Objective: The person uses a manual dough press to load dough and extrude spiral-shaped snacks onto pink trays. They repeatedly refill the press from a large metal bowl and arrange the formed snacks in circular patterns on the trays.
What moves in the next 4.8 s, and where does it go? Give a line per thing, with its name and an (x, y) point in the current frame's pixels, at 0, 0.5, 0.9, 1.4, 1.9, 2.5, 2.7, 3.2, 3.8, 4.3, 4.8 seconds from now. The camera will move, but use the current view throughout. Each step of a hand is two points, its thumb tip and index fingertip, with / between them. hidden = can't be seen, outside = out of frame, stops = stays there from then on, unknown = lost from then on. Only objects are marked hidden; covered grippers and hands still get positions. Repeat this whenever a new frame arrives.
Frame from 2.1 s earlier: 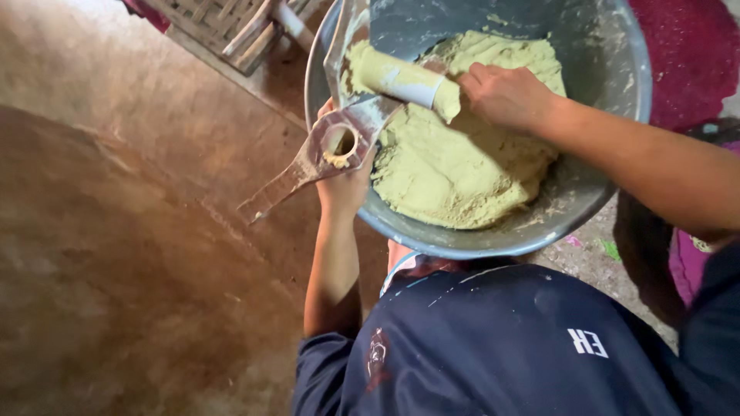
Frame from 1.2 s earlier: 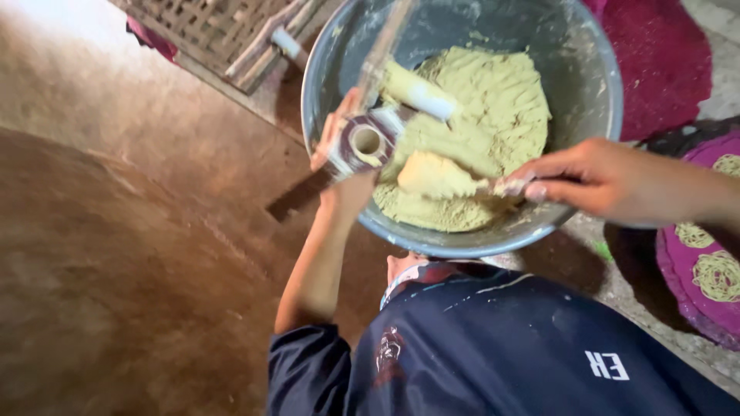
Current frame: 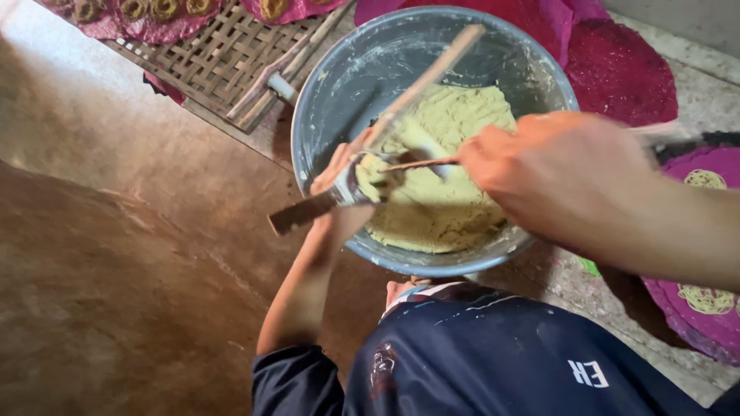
wooden dough press: (370, 171) (346, 135) (317, 107) (573, 220) (722, 385) outside outside outside outside outside outside
flat dough spatula: (425, 163) (415, 134) (415, 174) (374, 178) stops
round black tray: (700, 243) (700, 243) (700, 243) (700, 243) (700, 243) (700, 243) outside (732, 233) (726, 227) stops
pink sheet with dough spirals: (705, 243) (705, 243) (705, 243) (705, 243) (705, 243) (705, 243) (736, 251) (708, 229) (722, 224) stops
left hand: (387, 178)/(377, 134) (367, 148)/(349, 108) (340, 129)/(306, 92) (509, 265)/(527, 220) (725, 408)/(723, 378) (708, 301)/(722, 241) (600, 281)/(566, 248) (635, 142)/(650, 128) outside (694, 151)/(704, 153) (721, 141)/(738, 145)
right hand: (495, 169)/(496, 165) (465, 155)/(454, 132) (443, 196)/(424, 174) (732, 202)/(664, 118) outside outside outside outside outside outside outside

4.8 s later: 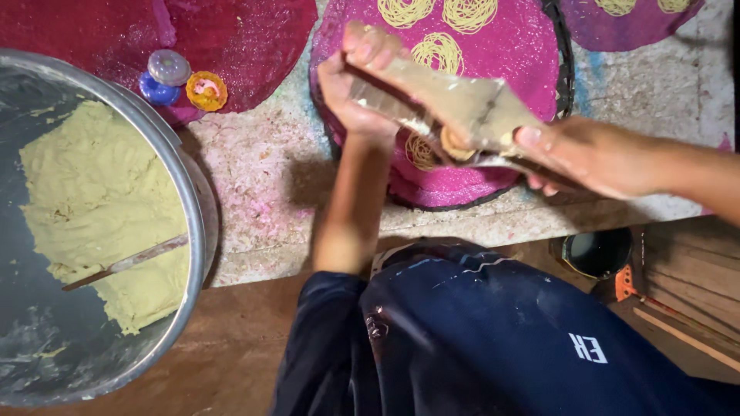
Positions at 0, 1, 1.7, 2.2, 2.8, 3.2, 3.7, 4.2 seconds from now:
wooden dough press: (460, 118) (462, 96) (520, 103) (509, 87) (501, 81) (524, 61) (543, 48) (556, 52)
left hand: (335, 54)/(350, 50) (406, 100)/(427, 100) (386, 5)/(435, 11) outside/(414, 21) outside/(406, 2) outside (437, 121)/(448, 89) outside
right hand: (519, 132)/(528, 177) (524, 120)/(524, 146) (587, 108)/(561, 162) (562, 96)/(563, 140) (560, 91)/(563, 144) (588, 80)/(577, 118) (603, 76)/(587, 117) (608, 60)/(597, 119)

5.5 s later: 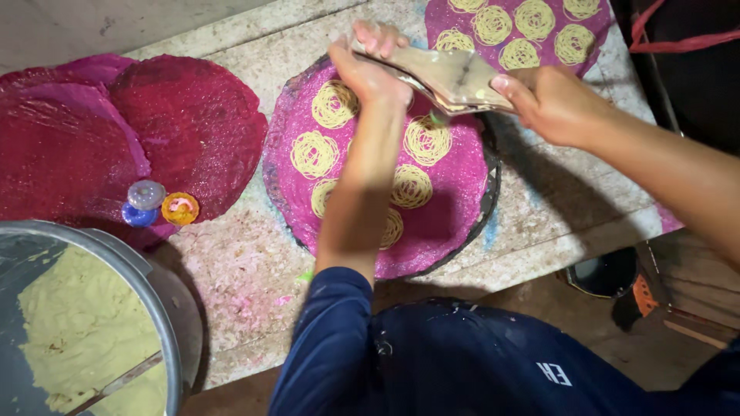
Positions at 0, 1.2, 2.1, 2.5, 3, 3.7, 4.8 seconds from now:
wooden dough press: (451, 83) (584, 108) outside outside outside outside outside
flat dough spatula: (118, 382) (118, 382) hidden hidden hidden outside outside
left hand: (343, 30)/(365, 41) (445, 159)/(453, 101) outside outside outside outside outside
right hand: (500, 81)/(517, 113) (610, 180)/(580, 163) outside outside (57, 392)/(59, 375) outside outside

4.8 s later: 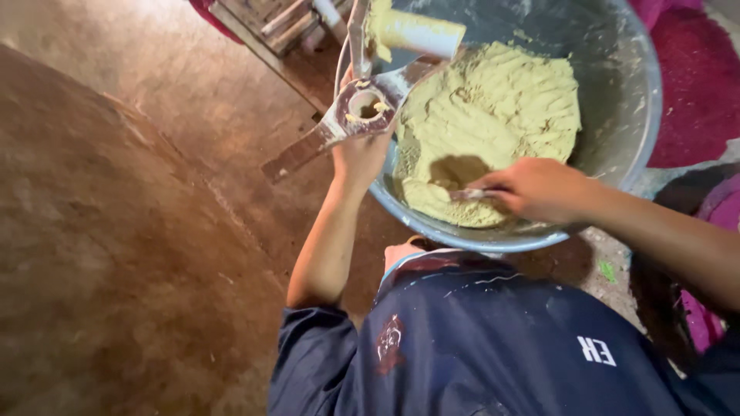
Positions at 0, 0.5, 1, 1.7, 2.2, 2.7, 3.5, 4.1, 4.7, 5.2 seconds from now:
wooden dough press: (368, 92) (456, 149) (460, 141) (451, 134) (429, 80) (427, 60) outside outside outside outside
flat dough spatula: (474, 193) (503, 146) (471, 157) (465, 152) (461, 150) (464, 159) (441, 153) stops
round black tray: (711, 266) (711, 266) (711, 266) (711, 266) (711, 266) (711, 266) (711, 266) (711, 266) (714, 288) outside
pink sheet with dough spirals: (717, 266) (717, 266) (717, 266) (717, 266) (717, 266) (717, 266) (717, 266) (717, 266) outside outside
left hand: (393, 112)/(367, 70) (462, 171)/(463, 126) (466, 172)/(475, 120) (465, 157)/(471, 95) (448, 96)/(437, 42) (433, 94)/(403, 28) (660, 371)/(683, 354) outside (614, 257)/(616, 217) outside
right hand: (486, 202)/(470, 192) (548, 162)/(546, 153) (522, 176)/(527, 169) (495, 158)/(495, 149) (492, 169)/(481, 135) (492, 183)/(477, 158) outside outside outside outside

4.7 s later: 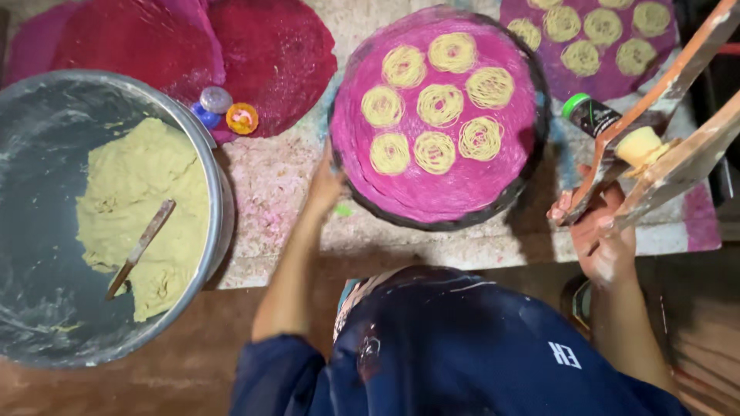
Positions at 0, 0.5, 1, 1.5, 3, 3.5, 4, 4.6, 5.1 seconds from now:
wooden dough press: (642, 148) (513, 108) (425, 124) (408, 113) (458, 97) (449, 85) (259, 67) (291, 96) (291, 96)
round black tray: (439, 119) (443, 119) (432, 98) stops
pink sheet with dough spirals: (437, 113) (442, 107) (430, 91) (430, 91) (430, 91) (430, 91) (430, 91) (480, 118) (479, 126)
left hand: (350, 169)/(328, 139) (362, 46)/(350, 25) (321, 65)/(341, 68) (307, 69)/(322, 70) (364, 171)/(363, 134) (312, 188)/(317, 163) (311, 222)/(318, 209) (390, 121)/(388, 99) (402, 114)/(411, 86)
right hand: (609, 224)/(584, 174) (562, 150)/(503, 149) (480, 125)/(486, 171) (449, 118)/(469, 154) (497, 121)/(485, 139) (463, 140)/(439, 131) (257, 104)/(269, 71) (560, 122)/(578, 109) (567, 116)/(575, 115)

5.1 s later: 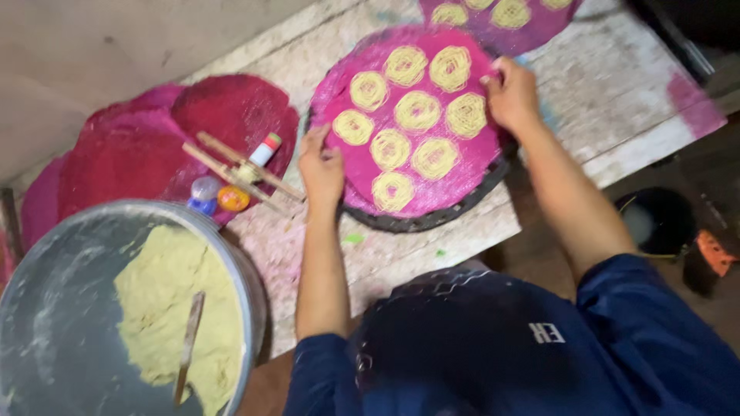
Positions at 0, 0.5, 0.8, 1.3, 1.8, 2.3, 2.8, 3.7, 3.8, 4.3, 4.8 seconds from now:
round black tray: (410, 129) (410, 129) (410, 129) (410, 129) (413, 134) (364, 131) (337, 112) (355, 155) (355, 159) (346, 162) (346, 162)
pink sheet with dough spirals: (410, 121) (570, 110) (607, 98) (587, 94) stops
empty round pink sheet: hidden (428, 128) (428, 128) (428, 128) (413, 119) (356, 111) (328, 92) (356, 127) (344, 127) (375, 117) (377, 136)
left hand: (334, 146)/(328, 120) (481, 88)/(489, 55) (531, 63)/(550, 32) (472, 76)/(476, 48) (360, 206)/(334, 203) (317, 210)/(301, 195) (298, 195)/(285, 180) (345, 219)/(329, 202) (345, 219)/(329, 201) (347, 235)/(340, 222) (346, 237)/(341, 223)
right hand: (482, 76)/(489, 71) (718, 60)/(726, 58) outside (697, 138)/(703, 125) (504, 128)/(486, 128) (488, 91)/(434, 104) (425, 38)/(399, 41) (385, 188)/(381, 178) (377, 163)/(377, 155) (442, 57)/(439, 46) (298, 153)/(285, 124)

